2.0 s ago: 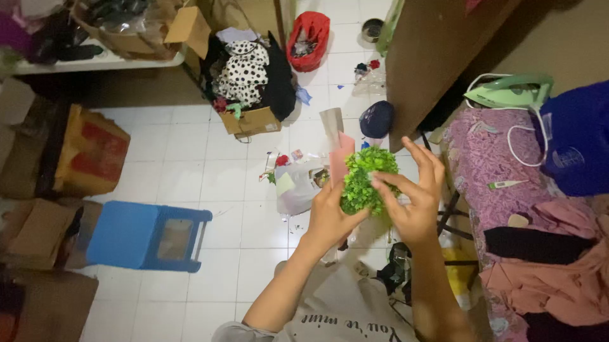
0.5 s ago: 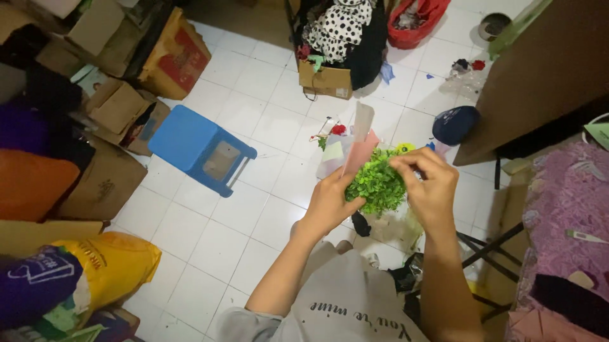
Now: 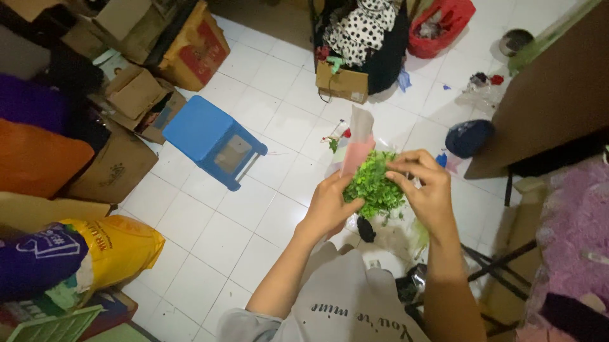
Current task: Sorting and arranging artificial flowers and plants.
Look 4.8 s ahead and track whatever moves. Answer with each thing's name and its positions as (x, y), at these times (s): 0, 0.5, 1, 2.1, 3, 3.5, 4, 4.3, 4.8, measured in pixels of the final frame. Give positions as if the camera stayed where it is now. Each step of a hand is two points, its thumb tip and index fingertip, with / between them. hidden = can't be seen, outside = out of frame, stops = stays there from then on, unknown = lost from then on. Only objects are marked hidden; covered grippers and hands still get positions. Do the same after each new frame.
round green artificial plant: (376, 184) (344, 177) (308, 161) outside outside outside outside outside outside
pink paper with translucent wrapping sheet: (357, 154) (325, 183) (306, 195) outside outside outside outside outside outside
left hand: (361, 202)/(356, 177) (354, 194)/(342, 177) (292, 162)/(301, 158) outside outside outside outside outside outside
right hand: (391, 176)/(393, 162) (356, 152)/(358, 155) (394, 130)/(421, 119) outside outside outside unknown

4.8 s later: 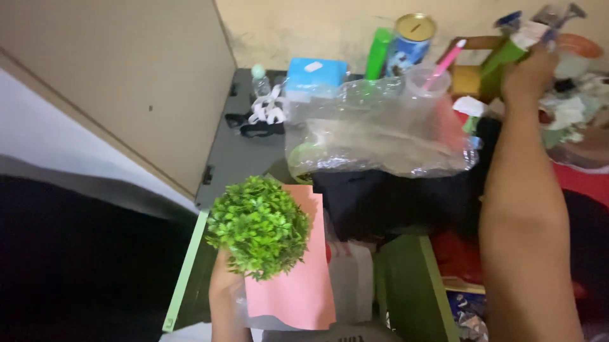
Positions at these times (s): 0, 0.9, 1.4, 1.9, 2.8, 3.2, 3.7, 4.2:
round green artificial plant: (259, 226) (258, 233) (234, 237) (273, 207) (261, 213) (260, 220) (271, 206) (270, 209)
pink paper with translucent wrapping sheet: (293, 271) (292, 279) (272, 280) (302, 253) (302, 245) (301, 252) (310, 243) (313, 243)
tall green cup: (502, 65) (390, 30) (216, 135) (262, 145) (276, 152) stops
bundle of razors and toiletry packets: (535, 28) outside (214, 100) (259, 122) (269, 132) (265, 133) (275, 129) (291, 113)
left hand: (238, 241)/(247, 228) (231, 259)/(238, 250) (215, 252)/(220, 235) (264, 244)/(253, 221) (264, 233)/(255, 216) (263, 242)/(247, 223) (274, 232)/(274, 223) (275, 233)/(274, 223)
right hand: (512, 66)/(532, 44) (407, 36)/(427, 10) (231, 142)/(231, 123) (274, 162)/(273, 135) (297, 159)/(309, 106) (260, 168)/(267, 124) (259, 141)/(280, 120) (277, 123)/(290, 107)

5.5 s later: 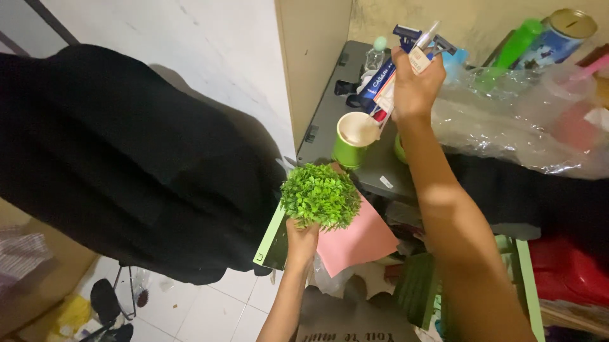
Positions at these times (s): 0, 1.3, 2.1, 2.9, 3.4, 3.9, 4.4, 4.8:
round green artificial plant: (320, 196) (291, 267) (324, 220) (317, 202) (318, 193) (318, 193) (307, 195) (304, 193)
pink paper with translucent wrapping sheet: (353, 235) (325, 301) (348, 259) (338, 240) (337, 236) (336, 236) (327, 238) (324, 235)
tall green cup: (355, 140) (355, 140) (355, 140) (355, 140) (355, 140) (355, 140) (327, 131) (322, 122)
bundle of razors and toiletry packets: (398, 74) (378, 155) (318, 70) (366, 69) (333, 62) stops
left hand: (319, 218)/(313, 210) (284, 290)/(287, 277) (310, 238)/(316, 232) (307, 219)/(312, 217) (309, 211)/(312, 211) (307, 212)/(310, 215) (299, 213)/(303, 211) (297, 211)/(299, 211)
right hand: (398, 47)/(411, 45) (364, 119)/(372, 119) (317, 57)/(328, 58) (376, 65)/(420, 60) (386, 99)/(403, 84) (350, 110)/(361, 64) (326, 154)/(331, 107) (325, 146)/(324, 115)

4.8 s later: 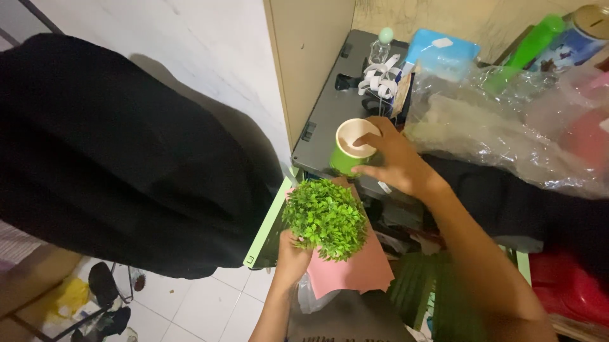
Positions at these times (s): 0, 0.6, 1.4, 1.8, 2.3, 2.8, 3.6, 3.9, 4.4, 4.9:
round green artificial plant: (324, 219) (324, 220) (332, 206) (369, 164) (365, 142) (367, 134) (368, 126) (368, 136) stops
pink paper with translucent wrapping sheet: (348, 264) (348, 266) (352, 257) (355, 227) (335, 224) (333, 221) stops
tall green cup: (354, 147) (373, 170) stops
left hand: (317, 237)/(320, 238) (317, 242)/(321, 238) (324, 229)/(326, 226) (351, 209)/(353, 202) (340, 213)/(342, 207) (335, 210)/(338, 204) stops
right hand: (355, 172)/(356, 140) (359, 159)/(358, 153) (354, 145)/(358, 148) (369, 193)/(353, 143) (362, 178)/(355, 125) (360, 154)/(347, 131) (376, 156)/(368, 111) (391, 153)/(360, 122) (365, 141)/(359, 111) (387, 130)/(383, 115)

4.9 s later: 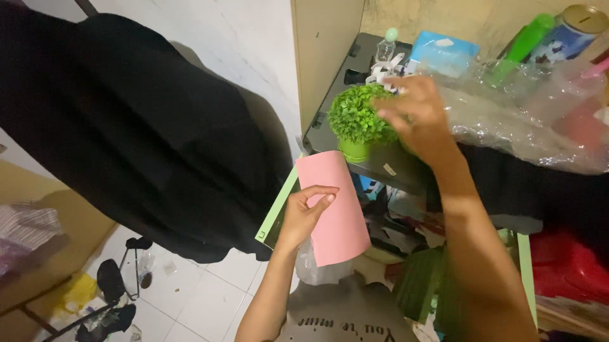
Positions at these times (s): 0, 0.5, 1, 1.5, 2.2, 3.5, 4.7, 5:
round green artificial plant: (364, 115) (382, 103) (382, 103) (382, 103) (382, 103) (379, 87) (379, 106) (379, 106)
pink paper with translucent wrapping sheet: (333, 207) (336, 205) (345, 193) (358, 203) (359, 201) (338, 217) (336, 211) (327, 219)
left hand: (334, 197)/(337, 192) (337, 194)/(341, 190) (361, 174)/(371, 121) (365, 182)/(382, 124) (360, 181)/(383, 134) (349, 203)/(355, 152) (342, 200)/(326, 149) (334, 208)/(317, 163)
right hand: (382, 110)/(377, 95) (397, 132)/(399, 125) (395, 135)/(402, 133) (394, 137)/(398, 137) (390, 143)/(394, 143) (385, 94)/(403, 71) (386, 125)/(396, 81) (386, 153)/(409, 126)

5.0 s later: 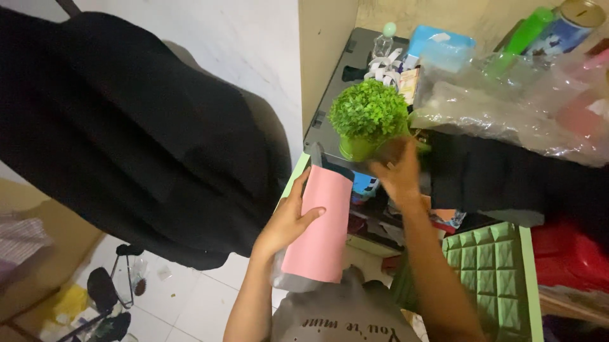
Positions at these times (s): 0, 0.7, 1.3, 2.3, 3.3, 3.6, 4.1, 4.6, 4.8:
round green artificial plant: (368, 111) (355, 147) outside hidden hidden hidden hidden hidden hidden
pink paper with translucent wrapping sheet: (319, 223) (288, 272) outside hidden hidden outside outside hidden hidden
tall green cup: (358, 147) (350, 192) hidden hidden outside hidden hidden hidden hidden
left hand: (325, 212)/(308, 167) (297, 265)/(286, 225) outside unknown
right hand: (375, 158)/(397, 132) (363, 173)/(363, 159) outside outside unknown

